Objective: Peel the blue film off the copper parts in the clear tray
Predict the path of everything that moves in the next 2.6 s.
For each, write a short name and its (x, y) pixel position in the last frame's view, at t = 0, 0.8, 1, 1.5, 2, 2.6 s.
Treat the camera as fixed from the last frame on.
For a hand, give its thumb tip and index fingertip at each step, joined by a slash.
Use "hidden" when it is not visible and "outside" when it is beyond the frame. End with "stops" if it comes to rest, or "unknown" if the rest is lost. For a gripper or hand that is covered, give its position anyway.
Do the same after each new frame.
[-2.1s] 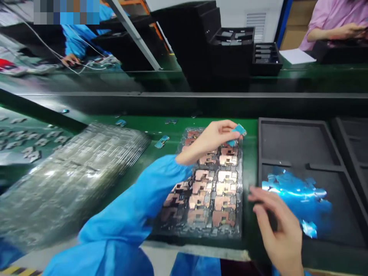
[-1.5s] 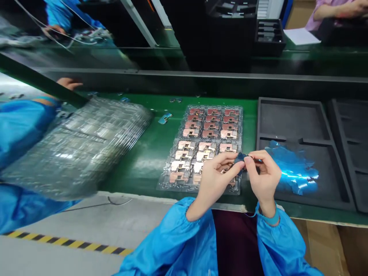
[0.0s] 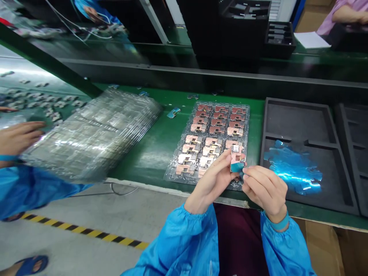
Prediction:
small copper part with blue film: (236, 158) (231, 150) (233, 152) (224, 167) (232, 169) (232, 169)
left hand: (236, 153)/(237, 154) (235, 157)/(227, 146) (236, 162)/(226, 150) (209, 158)/(210, 163) (181, 163)/(185, 165) (189, 165)/(192, 165)
right hand: (243, 183)/(238, 183) (248, 164)/(250, 156) (237, 163)/(239, 167) (224, 177)/(224, 179) (247, 167)/(247, 169) (248, 166)/(248, 168)

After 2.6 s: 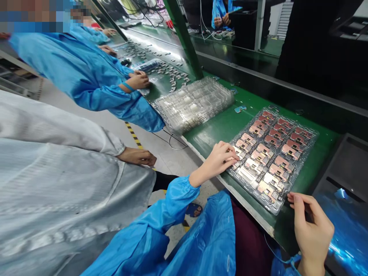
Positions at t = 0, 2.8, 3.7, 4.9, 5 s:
empty clear plastic tray: (194, 101) (194, 101) (185, 96) (152, 59) (188, 83)
left hand: (238, 161)/(239, 163) (211, 116)/(211, 113) (191, 103)/(191, 103) (165, 70)/(171, 80) (206, 112)/(207, 113)
right hand: (295, 198)/(292, 199) (323, 119)/(330, 117) (203, 95)/(207, 100) (219, 82)/(215, 90) (238, 86)/(233, 91)

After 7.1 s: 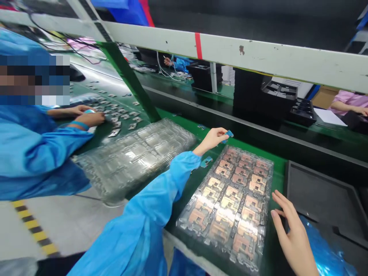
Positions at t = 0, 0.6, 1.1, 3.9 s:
small copper part with blue film: (228, 136) (245, 227) (276, 263) hidden
left hand: (230, 138)/(230, 138) (249, 239)/(248, 231) (282, 275)/(269, 267) unknown
right hand: (273, 211)/(271, 195) (250, 229)/(253, 226) (291, 265)/(281, 271) (346, 271)/(328, 264)

